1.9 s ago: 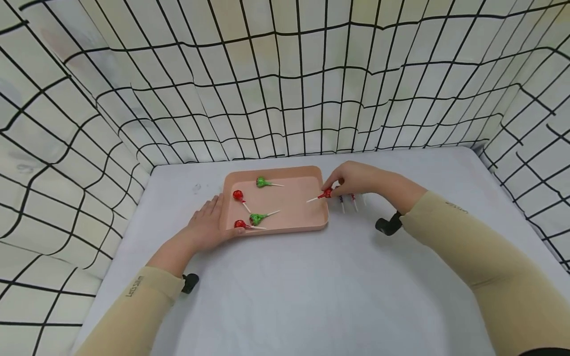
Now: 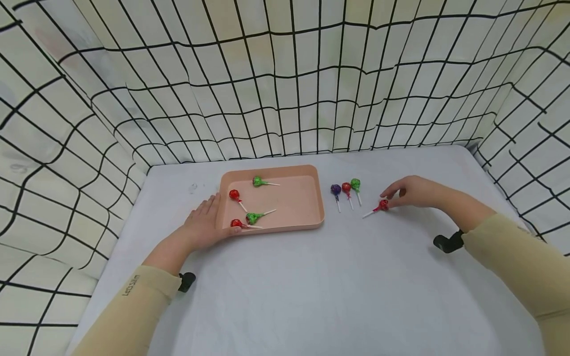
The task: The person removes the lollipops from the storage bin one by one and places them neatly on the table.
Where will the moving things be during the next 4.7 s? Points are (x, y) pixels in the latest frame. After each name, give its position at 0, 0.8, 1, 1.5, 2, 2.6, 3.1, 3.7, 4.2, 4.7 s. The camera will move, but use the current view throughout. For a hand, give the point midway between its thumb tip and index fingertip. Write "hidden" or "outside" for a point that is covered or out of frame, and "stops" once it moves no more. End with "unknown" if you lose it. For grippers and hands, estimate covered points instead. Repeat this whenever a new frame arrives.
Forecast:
red lollipop: (381, 206) (381, 203) (382, 201) (375, 195) (370, 186) stops
right hand: (372, 202) (369, 203) (369, 201) (363, 193) (357, 184) (352, 181) (353, 177) (334, 176) (294, 184) (262, 199)

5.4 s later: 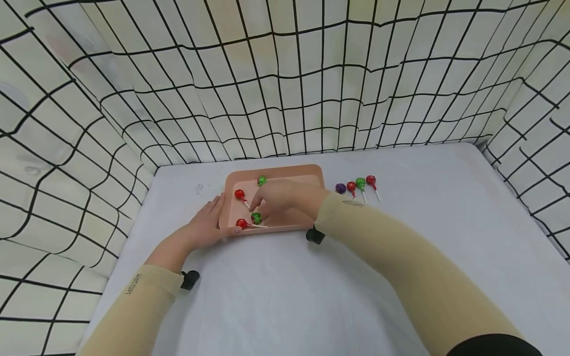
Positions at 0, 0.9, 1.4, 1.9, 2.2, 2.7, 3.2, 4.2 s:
green lollipop: (256, 218) (263, 212) (282, 205) (293, 209) (295, 208) (295, 207) (295, 203) (334, 178)
right hand: (246, 216) (253, 219) (270, 212) (280, 211) (281, 208) (282, 208) (282, 205) (320, 177)

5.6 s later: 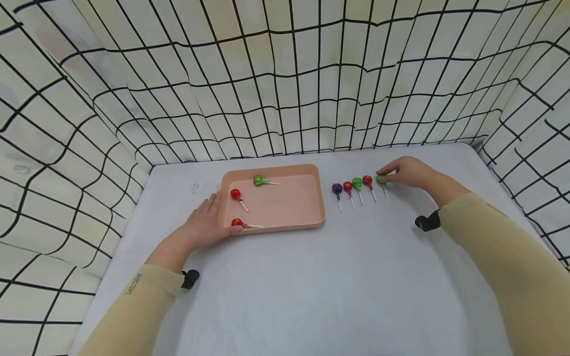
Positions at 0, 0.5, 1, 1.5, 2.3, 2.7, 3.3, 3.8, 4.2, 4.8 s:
green lollipop: (259, 180) (259, 180) (259, 180) (259, 180) (259, 180) (259, 181) (260, 181) (259, 181) (262, 186) (264, 191)
right hand: (366, 178) (367, 176) (358, 172) (321, 172) (265, 180) (261, 182) (261, 181) (261, 181) (265, 185) (268, 192)

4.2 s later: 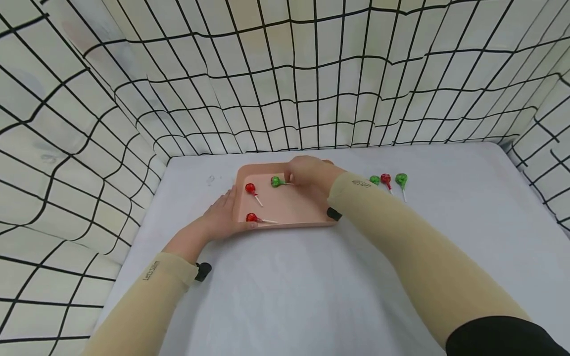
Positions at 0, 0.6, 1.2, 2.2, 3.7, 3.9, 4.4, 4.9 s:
green lollipop: (277, 182) (279, 187) (279, 187) (289, 187) (373, 167) (400, 169) (421, 173) (416, 177)
right hand: (280, 181) (283, 187) (263, 185) (275, 187) (359, 166) (384, 168) (404, 172) (401, 176)

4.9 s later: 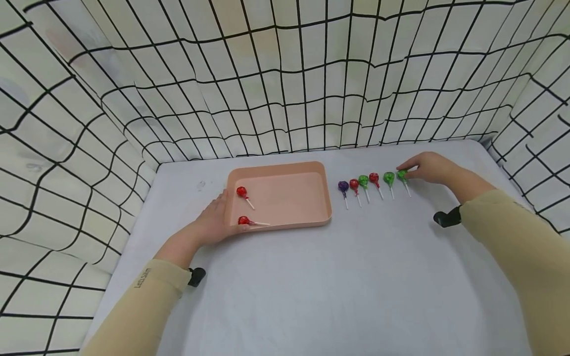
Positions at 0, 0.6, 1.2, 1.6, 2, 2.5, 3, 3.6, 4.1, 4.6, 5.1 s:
red lollipop: (242, 192) (242, 192) (242, 192) (242, 192) (242, 192) (242, 192) (242, 192) (247, 195) (260, 194) (268, 194) (266, 194)
right hand: (388, 174) (390, 168) (361, 163) (323, 166) (280, 177) (249, 193) (241, 206) (253, 202) (267, 200) (272, 199) (254, 193)

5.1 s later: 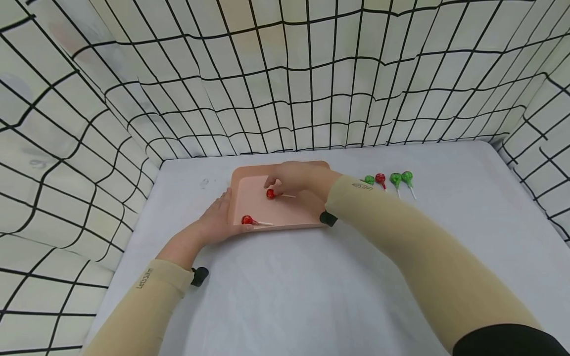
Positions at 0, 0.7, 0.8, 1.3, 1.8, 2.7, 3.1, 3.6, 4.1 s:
red lollipop: (271, 194) (272, 196) (272, 196) (279, 191) (289, 185) (354, 178) (400, 176) (425, 175) (420, 174)
right hand: (259, 192) (266, 198) (266, 199) (267, 192) (277, 186) (341, 177) (385, 175) (409, 174) (404, 173)

